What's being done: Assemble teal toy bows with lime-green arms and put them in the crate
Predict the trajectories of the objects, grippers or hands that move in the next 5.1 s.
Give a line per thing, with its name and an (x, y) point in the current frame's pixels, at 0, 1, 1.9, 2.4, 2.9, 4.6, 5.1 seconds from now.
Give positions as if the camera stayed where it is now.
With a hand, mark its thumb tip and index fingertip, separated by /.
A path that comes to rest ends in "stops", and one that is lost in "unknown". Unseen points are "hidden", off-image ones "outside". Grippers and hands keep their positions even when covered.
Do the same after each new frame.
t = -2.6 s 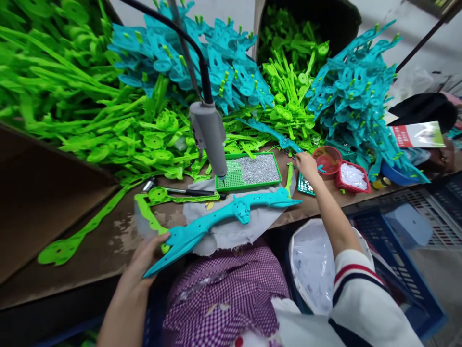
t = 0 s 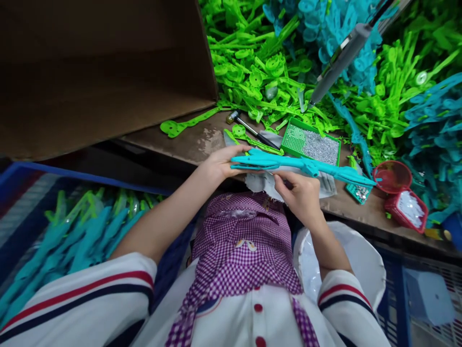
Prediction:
teal toy bow with lime-green arms: (300, 165) (290, 168) (286, 166) (285, 166) (285, 165) (288, 163) (280, 168)
gray electric screwdriver: (341, 63) (341, 63) (345, 49) (328, 72) (324, 78) hidden (334, 76)
left hand: (254, 150)/(258, 151) (250, 162)/(244, 154) (244, 159)/(235, 153) (244, 158)/(236, 154) (245, 158)/(235, 155) (244, 153)/(235, 150) (229, 183)/(225, 177)
right hand: (276, 176)/(271, 176) (293, 177)/(288, 173) (339, 57)/(342, 50) (316, 78)/(304, 91) (314, 86)/(302, 100) unknown

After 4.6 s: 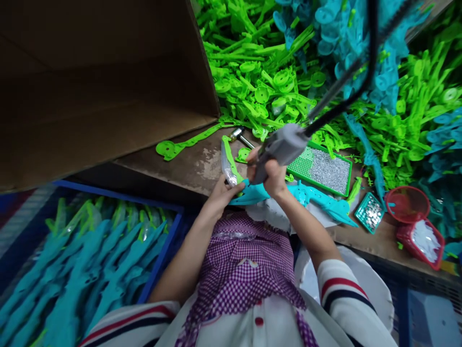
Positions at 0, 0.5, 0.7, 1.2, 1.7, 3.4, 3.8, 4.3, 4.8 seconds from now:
teal toy bow with lime-green arms: (295, 193) (285, 192) (285, 191) (285, 189) (287, 187) (283, 191) stops
gray electric screwdriver: hidden (355, 118) (347, 123) (343, 123) (358, 144) (263, 163) (266, 165) (260, 166) (254, 167)
left hand: (247, 183)/(237, 174) (229, 211)/(225, 200) (228, 203)/(226, 198) (228, 198)/(224, 195) (225, 194)/(225, 193) (232, 195)/(229, 192) (232, 195)/(228, 192) (227, 193)/(228, 192) (226, 194)/(228, 190)

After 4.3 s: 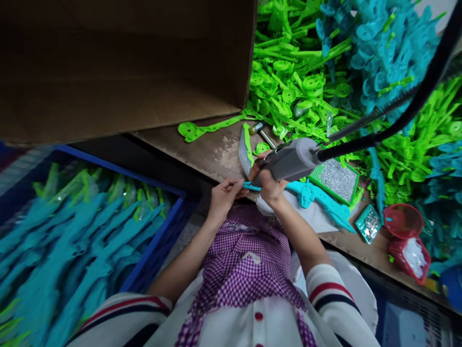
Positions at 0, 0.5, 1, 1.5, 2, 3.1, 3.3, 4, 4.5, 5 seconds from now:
teal toy bow with lime-green arms: (297, 189) (298, 188) (299, 186) (293, 187) (287, 186) (298, 181) (306, 186) (293, 185) stops
gray electric screwdriver: (290, 161) (282, 161) (274, 159) (400, 173) (366, 141) (404, 148) (338, 144) (277, 153) (335, 138) (407, 162)
left hand: (244, 183)/(243, 182) (243, 184)/(243, 181) (242, 183)/(240, 180) (234, 179)/(229, 183) (230, 170)/(223, 170) (274, 179)/(277, 160) (270, 181)/(273, 165) (264, 179)/(263, 169) (272, 183)/(273, 167) (285, 185)/(285, 175)

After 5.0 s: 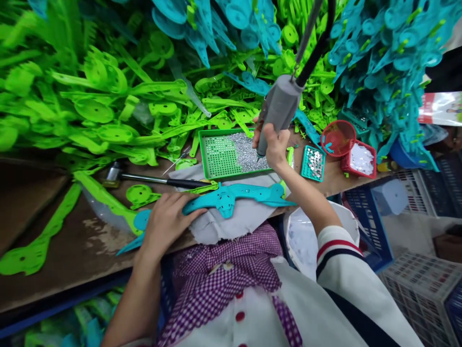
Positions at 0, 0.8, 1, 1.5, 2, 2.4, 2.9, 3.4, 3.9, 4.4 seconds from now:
teal toy bow with lime-green arms: (217, 199) (214, 199) (213, 199) (214, 199) (207, 202) (209, 202) (208, 203) (211, 201) (210, 199) (207, 202)
gray electric screwdriver: (277, 111) (236, 103) (234, 105) (243, 100) (303, 168) (295, 169) (289, 170) (272, 137) (251, 96) (233, 100)
left hand: (203, 210)/(198, 197) (202, 210)/(198, 199) (202, 210)/(198, 199) (201, 212)/(194, 197) (254, 197)/(256, 189) (252, 198)/(256, 189) (253, 199)/(256, 189) stops
right hand: (265, 125)/(255, 132) (216, 110)/(218, 118) (219, 112)/(218, 120) (228, 106)/(220, 112) (292, 188)/(267, 171) (285, 185)/(267, 172) (277, 187)/(263, 177) unknown

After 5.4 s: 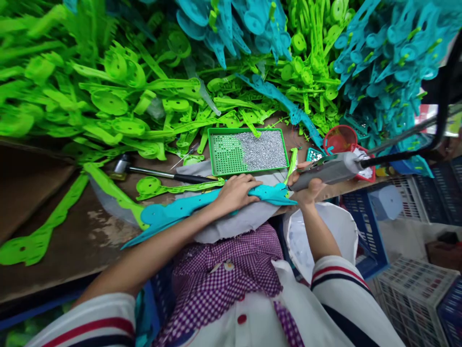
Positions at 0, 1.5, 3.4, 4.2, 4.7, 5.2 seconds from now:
teal toy bow with lime-green arms: (215, 198) (216, 197) (217, 197) (217, 198) (213, 212) (220, 205)
gray electric screwdriver: (326, 173) (252, 102) (337, 196) (163, 42) stops
left hand: (259, 197)/(262, 183) (259, 198)/(262, 184) (261, 197)/(265, 183) (135, 215)/(110, 204) (77, 251)/(91, 237) (46, 258)/(91, 232)
right hand: (315, 181)/(295, 170) (236, 106)/(230, 112) (318, 195)/(302, 175) (182, 235)/(173, 243) (172, 227)/(164, 250) (300, 167)/(302, 160)

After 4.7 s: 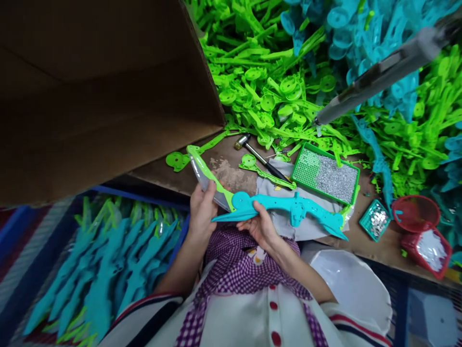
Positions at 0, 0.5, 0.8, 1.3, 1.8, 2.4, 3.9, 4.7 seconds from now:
teal toy bow with lime-green arms: (286, 204) (289, 202) (289, 201) (286, 204) (286, 190) (297, 192) hidden (280, 196)
left hand: (215, 179)/(215, 174) (200, 173)/(214, 170) (204, 166)/(216, 165) (199, 159)/(217, 163) (274, 205)/(270, 193) (352, 227)/(341, 222) unknown
right hand: (253, 197)/(239, 209) (374, 212)/(373, 206) (360, 208)/(360, 205) (355, 198)/(356, 202) (380, 191)/(377, 196) (400, 199)/(390, 204) (436, 241)/(436, 240) (446, 245)/(439, 247)

